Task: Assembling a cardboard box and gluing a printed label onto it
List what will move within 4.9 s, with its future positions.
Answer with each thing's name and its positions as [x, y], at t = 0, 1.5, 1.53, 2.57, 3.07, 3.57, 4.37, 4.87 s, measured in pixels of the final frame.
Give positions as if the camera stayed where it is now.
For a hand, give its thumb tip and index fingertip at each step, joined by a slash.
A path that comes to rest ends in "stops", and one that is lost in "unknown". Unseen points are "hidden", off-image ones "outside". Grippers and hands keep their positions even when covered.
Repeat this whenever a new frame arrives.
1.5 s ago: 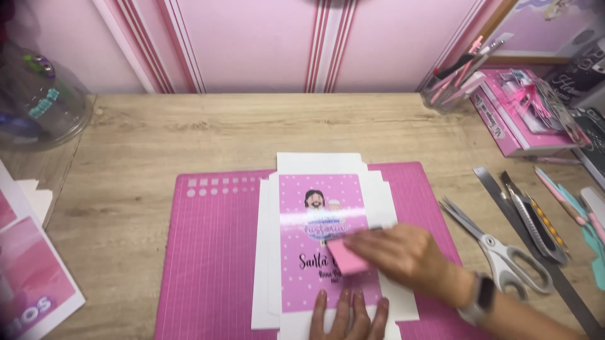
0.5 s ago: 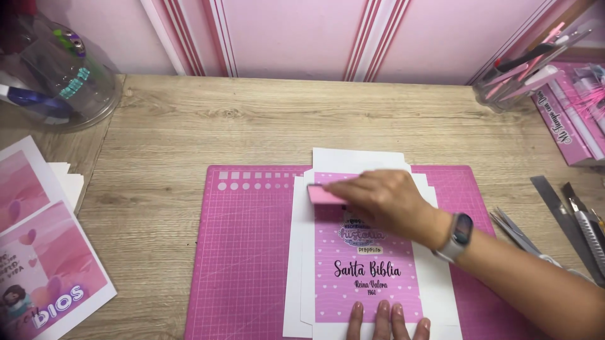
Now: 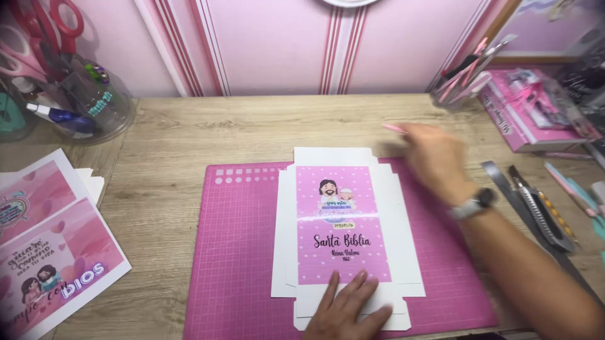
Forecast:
pink squeegee card with black edge: [395, 128] [470, 174] stops
box template with pink Santa Biblia label: [340, 225] [355, 194] [354, 185] [344, 215] [344, 243] [344, 254] [344, 255] [353, 269]
left hand: [390, 316]/[379, 281] [322, 296]/[272, 235] [322, 294]/[265, 233] [338, 277]/[342, 268] [322, 308]/[333, 302] [285, 296]/[277, 305] [355, 227]/[345, 153] [360, 224]/[338, 216]
right hand: [409, 145]/[396, 131] [413, 188]/[417, 165] [415, 187]/[420, 164] [366, 268]/[349, 257] [419, 291]/[411, 246] [403, 251]/[396, 235] [392, 265]/[397, 232] [386, 255]/[382, 239]

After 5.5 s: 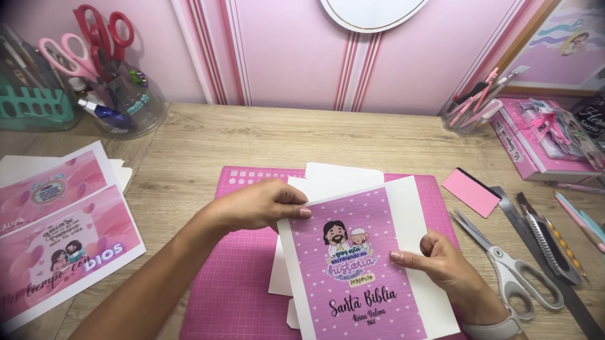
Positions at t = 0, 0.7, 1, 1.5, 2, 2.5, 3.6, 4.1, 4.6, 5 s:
box template with pink Santa Biblia label: [357, 274] [406, 163] [336, 231] [347, 231] [345, 229] [344, 229] [353, 255] [338, 234] [334, 226] [339, 227]
left hand: [312, 214]/[291, 221] [299, 205]/[334, 184] [325, 275]/[342, 260] [325, 276]/[331, 277] [336, 277]/[321, 245] [277, 276]/[280, 250] [302, 277]/[311, 274] [310, 289]/[324, 272] [328, 272]/[318, 237] [293, 278]/[284, 240]
right hand: [394, 257]/[432, 251] [482, 208]/[586, 161] [383, 289]/[372, 255] [354, 295]/[366, 281] [352, 279]/[367, 261] [421, 272]/[417, 256] [396, 279]/[379, 268] [360, 288]/[353, 273] [338, 271]/[352, 243] [389, 278]/[393, 246]

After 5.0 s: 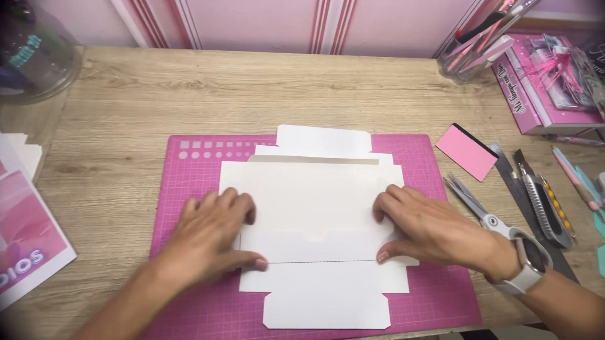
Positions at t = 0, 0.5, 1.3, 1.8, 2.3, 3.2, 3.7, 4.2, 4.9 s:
box template with pink Santa Biblia label: [317, 210] [324, 217] [317, 212] [320, 228] outside [400, 232] [404, 251] stops
plain white box template: [326, 293] [326, 293] [326, 293] [326, 293] [326, 293] [326, 293] [299, 223] [299, 224] [252, 259]
left hand: [265, 268]/[251, 224] [236, 277]/[232, 256] [233, 264]/[231, 235] [243, 279]/[243, 259] [236, 146]/[208, 46] [335, 212]/[326, 176] [282, 180]/[265, 143] [275, 172]/[264, 137] [138, 211]/[122, 106]
right hand: [375, 261]/[379, 223] [404, 270]/[405, 251] [399, 255]/[405, 245] [402, 264]/[405, 253] [468, 256]/[481, 211] [433, 262]/[440, 229] [342, 296]/[346, 240] [346, 286]/[357, 234] [337, 240]/[356, 146]

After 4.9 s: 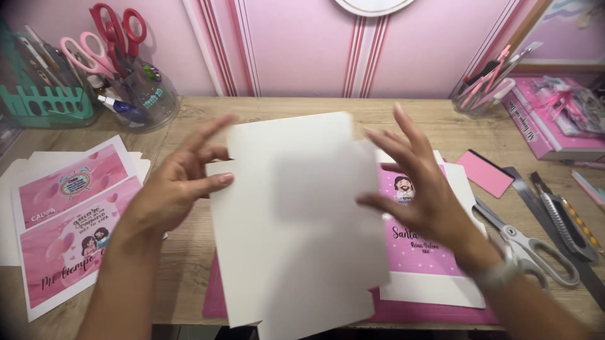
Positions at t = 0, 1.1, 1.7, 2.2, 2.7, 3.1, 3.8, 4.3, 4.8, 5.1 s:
plain white box template: [301, 222] [305, 247] [311, 256] [309, 156] [301, 202] [303, 192] [304, 197] [300, 190] [295, 194] [297, 195]
left hand: [232, 182]/[230, 119] [322, 203]/[317, 194] [264, 194]/[265, 203] [229, 184]/[224, 166] [299, 250]/[302, 250] [309, 247]/[292, 238] [275, 264]/[271, 231] [289, 247]/[291, 230] [339, 232]/[340, 237] [347, 236]/[342, 237]
right hand: [361, 207]/[372, 137] [328, 194]/[325, 152] [352, 178]/[348, 189] [381, 180]/[378, 173] [333, 258]/[316, 247] [322, 246]/[334, 241] [353, 252]/[354, 217] [355, 237]/[356, 233] [349, 240]/[353, 229] [354, 246]/[358, 238]

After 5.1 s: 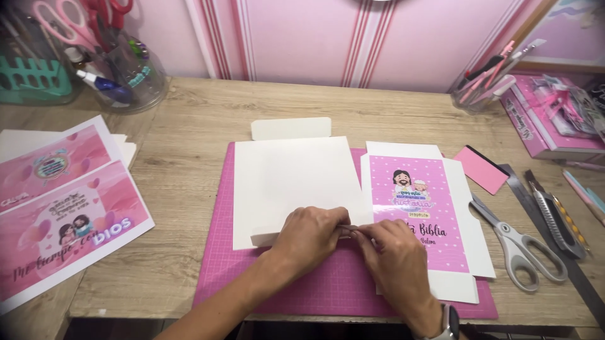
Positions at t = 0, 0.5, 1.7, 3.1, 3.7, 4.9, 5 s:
plain white box template: [297, 186] [299, 191] [284, 196] [300, 221] [298, 223] [298, 228] [300, 229]
left hand: [348, 229]/[342, 230] [354, 234]/[349, 231] [267, 260]/[267, 252] [243, 166]/[249, 149] [252, 166]/[249, 152] [320, 144]/[323, 138] [320, 146]/[321, 136]
right hand: [354, 239]/[359, 232] [351, 241]/[353, 245] [341, 242]/[338, 236] [323, 147]/[316, 136] [326, 152]/[319, 139] [318, 157]/[315, 131] [317, 157]/[314, 133]

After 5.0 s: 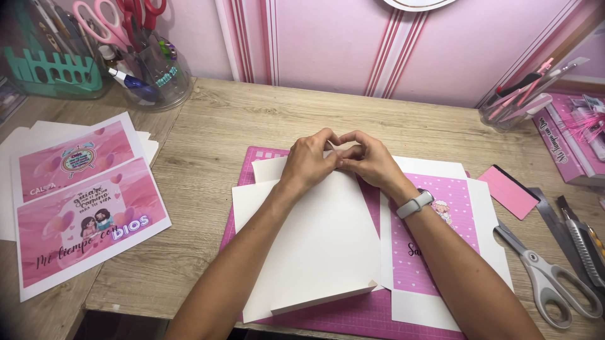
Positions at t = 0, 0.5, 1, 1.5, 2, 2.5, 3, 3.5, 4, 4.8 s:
plain white box template: [312, 240] [309, 247] [308, 249] [309, 249] [308, 249] [284, 214] [304, 237] [307, 235] [301, 236] [308, 253]
left hand: [338, 156]/[340, 146] [332, 163]/[337, 151] [335, 160]/[325, 158] [328, 166]/[324, 157] [327, 162]/[327, 162] [259, 121]/[255, 116] [244, 205]/[230, 172] [256, 222]/[250, 190] [258, 213]/[252, 175] [285, 225]/[298, 199]
right hand: [335, 168]/[333, 143] [330, 175]/[326, 149] [331, 175]/[325, 150] [329, 178]/[324, 152] [326, 178]/[326, 156] [338, 207]/[333, 167] [343, 229]/[340, 203] [359, 245]/[355, 194] [336, 202]/[319, 159] [321, 227]/[302, 197]

